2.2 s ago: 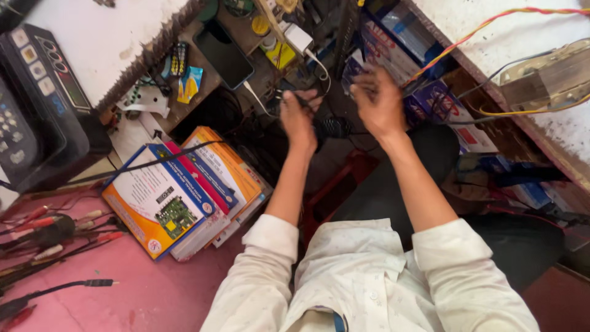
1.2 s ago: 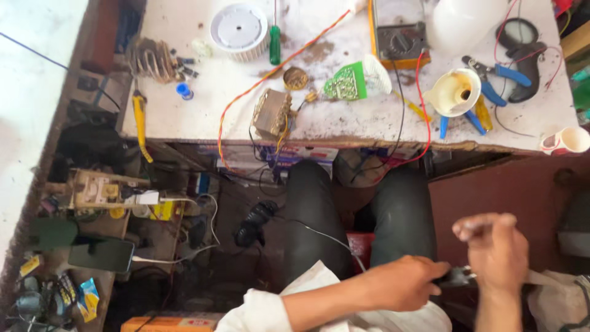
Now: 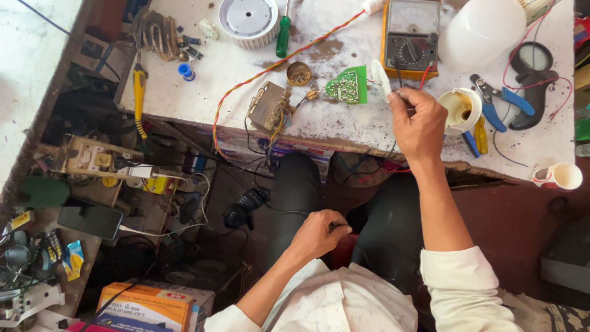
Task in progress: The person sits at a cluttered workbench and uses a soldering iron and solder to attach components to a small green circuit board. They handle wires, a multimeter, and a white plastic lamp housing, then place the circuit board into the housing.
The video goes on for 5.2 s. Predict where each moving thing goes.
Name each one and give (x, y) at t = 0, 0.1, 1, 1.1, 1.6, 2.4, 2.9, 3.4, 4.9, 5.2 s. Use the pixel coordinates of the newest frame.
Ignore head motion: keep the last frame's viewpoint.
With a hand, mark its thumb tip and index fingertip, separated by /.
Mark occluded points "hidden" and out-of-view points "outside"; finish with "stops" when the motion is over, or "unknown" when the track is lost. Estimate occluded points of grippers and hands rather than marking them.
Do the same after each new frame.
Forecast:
white bulb holder with red and black test leads: (537, 8) (537, 8) (537, 8) (537, 8) (537, 8) (551, 17) hidden hidden (345, 247) (339, 245)
left hand: (348, 229)/(346, 227) (349, 229)/(347, 226) (352, 222)/(349, 220) (359, 223)/(356, 222) (372, 223)/(371, 221) (364, 221)/(362, 221) (358, 215)/(358, 209) (486, 255)/(439, 159) (372, 164)/(375, 159) (366, 158)/(366, 152)
right hand: (391, 94)/(395, 92) (395, 93)/(396, 95) (559, 168)/(540, 176) (588, 145)/(588, 149) (538, 71)/(548, 68) outside/(589, 18) unknown

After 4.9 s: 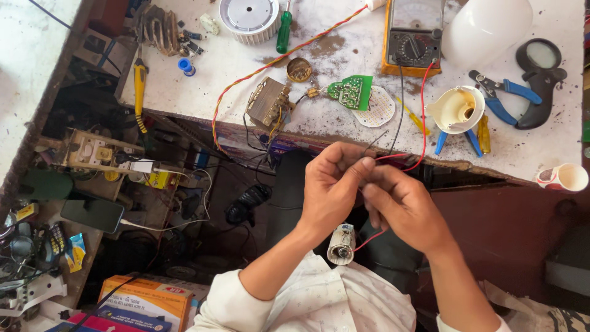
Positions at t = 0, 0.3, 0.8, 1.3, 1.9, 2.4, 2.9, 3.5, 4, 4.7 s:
white bulb holder with red and black test leads: (342, 243) (337, 239) (333, 193) (333, 182) (331, 181) (331, 181) (331, 170) (327, 159) (331, 185) (336, 221)
left hand: (367, 162)/(370, 157) (361, 156)/(362, 150) (338, 95)/(341, 81) (343, 83)/(344, 80) (343, 80)/(344, 79) (344, 79)/(346, 77) (350, 77)/(351, 76) (350, 77)/(352, 76) (383, 118)/(388, 109) (428, 158)/(429, 166)
right hand: (370, 187)/(363, 187) (377, 152)/(373, 147) (398, 103)/(396, 97) (373, 90)/(374, 81) (359, 84)/(362, 79) (364, 83)/(365, 80) (369, 84)/(371, 80) (372, 82)/(374, 79) (421, 107)/(414, 114) (349, 231)/(348, 221)

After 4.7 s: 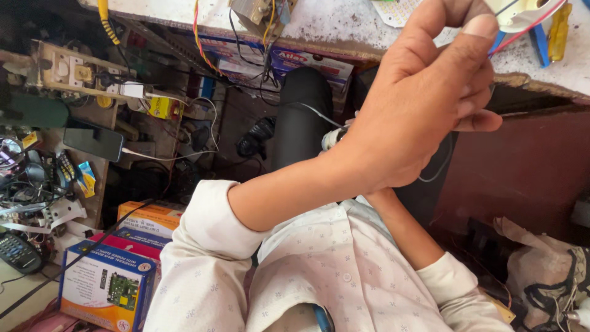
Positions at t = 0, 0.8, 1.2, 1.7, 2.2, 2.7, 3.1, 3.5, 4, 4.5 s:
white bulb holder with red and black test leads: (335, 140) (450, 198) hidden hidden hidden hidden hidden outside stops
left hand: (486, 25)/(482, 44) (437, 37)/(461, 47) (348, 134)/(354, 105) (329, 163)/(334, 157) (334, 152)/(333, 150) (321, 10)/outside outside outside outside outside
right hand: (356, 158)/(355, 146) (441, 213)/(435, 172) outside (425, 50)/(434, 23) (418, 11)/outside outside outside outside (407, 6)/outside (411, 21)/outside

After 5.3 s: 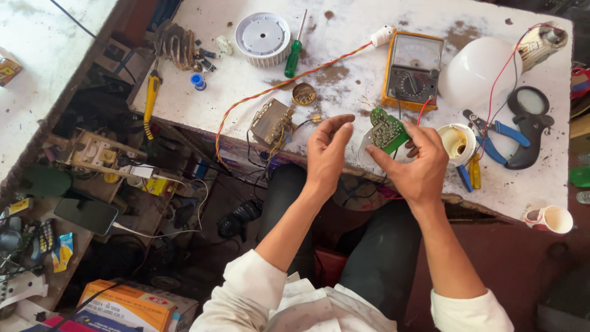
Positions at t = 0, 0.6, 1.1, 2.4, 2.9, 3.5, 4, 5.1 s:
green circuit board with attached white LED disc: (388, 133) (369, 137) (378, 148) (384, 138) (389, 143) (390, 144) (376, 166) (392, 144)
left hand: (351, 129)/(354, 120) (363, 112)/(363, 112) (388, 123)/(387, 125) (400, 139)/(396, 135) (401, 144)/(398, 136) (402, 145)/(400, 135) (398, 141)/(393, 139) (403, 145)/(403, 134)
right hand: (370, 150)/(400, 122) (354, 167)/(393, 132) (397, 121)/(397, 110) (428, 119)/(427, 115) (429, 128)/(432, 124) (418, 136)/(418, 133) (415, 141)/(416, 128) (419, 139)/(421, 138)

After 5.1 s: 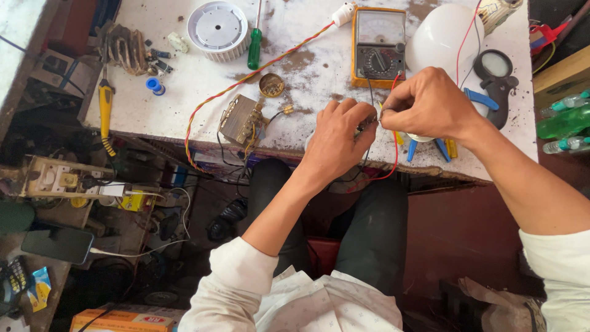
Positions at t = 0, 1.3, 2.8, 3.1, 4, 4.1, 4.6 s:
green circuit board with attached white LED disc: (363, 128) (343, 124) (351, 142) (347, 133) (352, 140) stops
left hand: (373, 129)/(372, 118) (361, 123)/(360, 119) (363, 124)/(362, 120) (366, 129)/(366, 122) (371, 137)/(372, 131) stops
right hand: (389, 120)/(390, 118) (398, 101)/(405, 83) (382, 123)/(382, 109) (384, 127)/(389, 129) (389, 136)/(393, 126) (387, 128)/(396, 135) (396, 141)/(393, 123)

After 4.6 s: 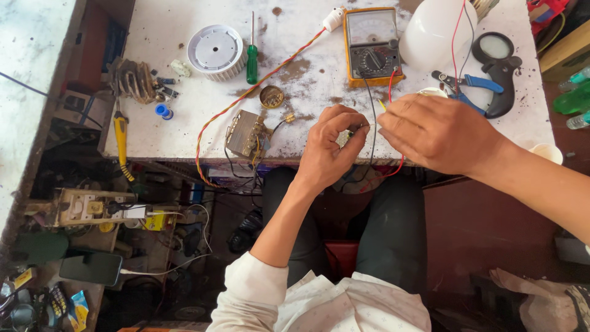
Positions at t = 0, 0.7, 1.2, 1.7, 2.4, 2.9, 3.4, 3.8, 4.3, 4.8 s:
green circuit board with attached white LED disc: (348, 138) (358, 146) (358, 129) (348, 129) (349, 132) (350, 133) (356, 133) (354, 133) (354, 129) (352, 125)
left hand: (363, 131)/(364, 125) (360, 119)/(361, 118) (346, 103)/(348, 99) (333, 102)/(331, 102) (322, 106)/(322, 111) (323, 105)/(323, 107) (328, 114)/(328, 113) (326, 115)/(325, 110) (333, 121)/(329, 119) (327, 120)/(329, 120)
right hand: (392, 134)/(385, 117) (393, 120)/(395, 106) (337, 160)/(368, 100) (344, 148)/(350, 108) (347, 148)/(351, 110) (346, 150)/(351, 111) (354, 152)/(354, 112) (353, 152)/(353, 113) (352, 150)/(361, 98) (368, 147)/(384, 117)

